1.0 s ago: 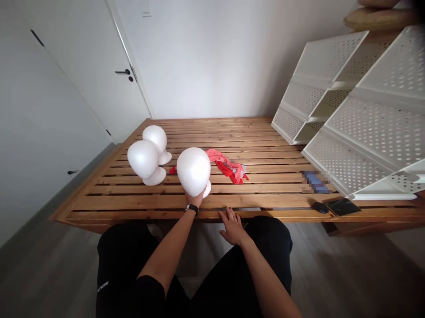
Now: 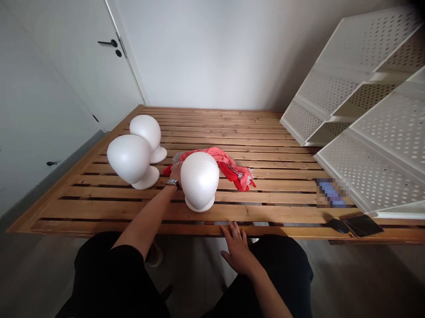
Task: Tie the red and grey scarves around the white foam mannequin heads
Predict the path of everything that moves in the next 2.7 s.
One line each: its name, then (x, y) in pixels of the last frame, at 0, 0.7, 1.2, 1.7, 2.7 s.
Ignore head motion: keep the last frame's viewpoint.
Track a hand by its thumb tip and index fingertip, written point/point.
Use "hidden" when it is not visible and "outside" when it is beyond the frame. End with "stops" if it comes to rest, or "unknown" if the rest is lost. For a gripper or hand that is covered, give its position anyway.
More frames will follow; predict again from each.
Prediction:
coral red scarf: (222, 159) (218, 115) outside hidden (231, 123)
right hand: (225, 253)/(222, 227) (225, 253)/(221, 226) (253, 247)/(242, 237) unknown

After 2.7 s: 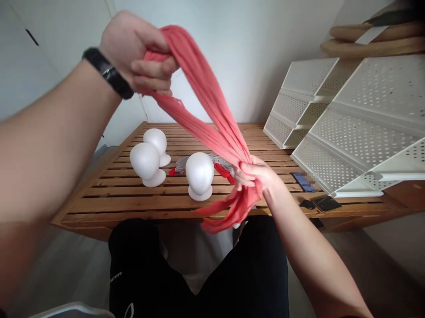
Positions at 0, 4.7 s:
coral red scarf: (216, 124) (200, 202)
left hand: (168, 49)/(166, 63) (193, 227)/(194, 234)
right hand: (242, 166)/(241, 172) (190, 167)/(201, 147)

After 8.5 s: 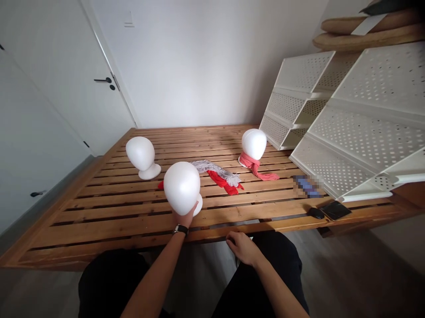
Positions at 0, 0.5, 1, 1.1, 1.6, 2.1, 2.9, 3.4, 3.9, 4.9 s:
grey scarf: (209, 167) (209, 167) (209, 167) (209, 167) (209, 167) (193, 146) (254, 124) (288, 61) (276, 77) (216, 146)
right hand: (228, 240)/(227, 243) (226, 241)/(226, 244) (226, 243)/(226, 245) (226, 243)/(226, 245) (227, 242)/(227, 247) (226, 242)/(226, 245) (303, 152)/(357, 112) outside/(316, 36) unknown

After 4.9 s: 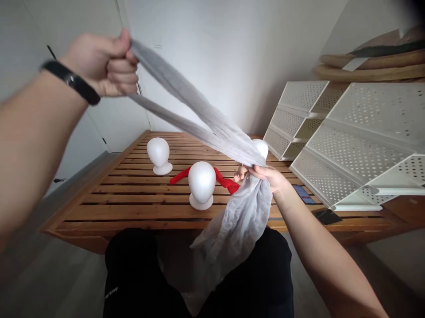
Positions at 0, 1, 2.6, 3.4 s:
grey scarf: (229, 146) (220, 187) (215, 221) (213, 223)
left hand: (120, 41)/(122, 63) (173, 174)/(172, 176) (194, 216)/(196, 218) (206, 220)/(205, 220)

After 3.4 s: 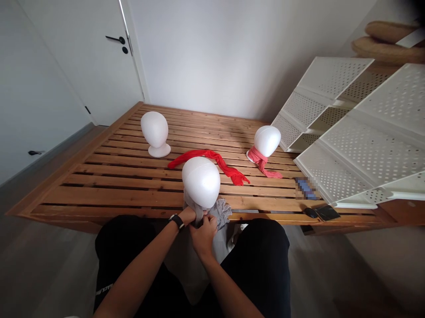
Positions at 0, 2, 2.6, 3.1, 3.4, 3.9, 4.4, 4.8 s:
white foam mannequin head: (201, 183) (197, 181) (197, 182) (220, 177) (277, 162) (271, 160) (281, 159) (282, 160)
grey scarf: (214, 214) hidden hidden (216, 220) (251, 204) (253, 184) (266, 184) (264, 186)
right hand: (192, 224)/(199, 216) (186, 186)/(201, 156) (185, 183)/(199, 159) (214, 178)/(228, 153) (275, 159)/(296, 138) (271, 154)/(283, 142) (278, 154)/(289, 141) (279, 156)/(290, 141)

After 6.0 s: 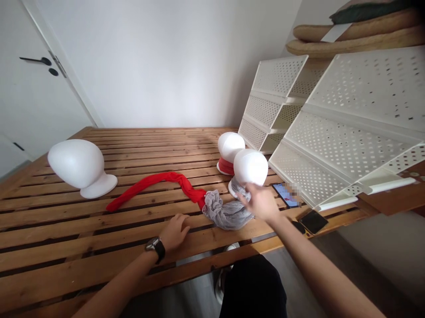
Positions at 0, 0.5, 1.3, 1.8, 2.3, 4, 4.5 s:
white foam mannequin head: (79, 165) (79, 165) (79, 165) (79, 165) (79, 165) (74, 159) (132, 207)
grey scarf: (230, 212) (231, 206) (258, 193) (254, 194) stops
left hand: (188, 227)/(191, 217) (183, 242)/(187, 227) (184, 242)/(188, 226) (183, 241)/(189, 226) (145, 277)/(152, 252) (105, 177)/(88, 177) (154, 226)/(139, 216)
right hand: (237, 194)/(241, 181) (230, 220)/(228, 215) (267, 178)/(264, 175) (292, 209)/(285, 206) outside (166, 289)/(159, 254) (164, 292)/(160, 255)

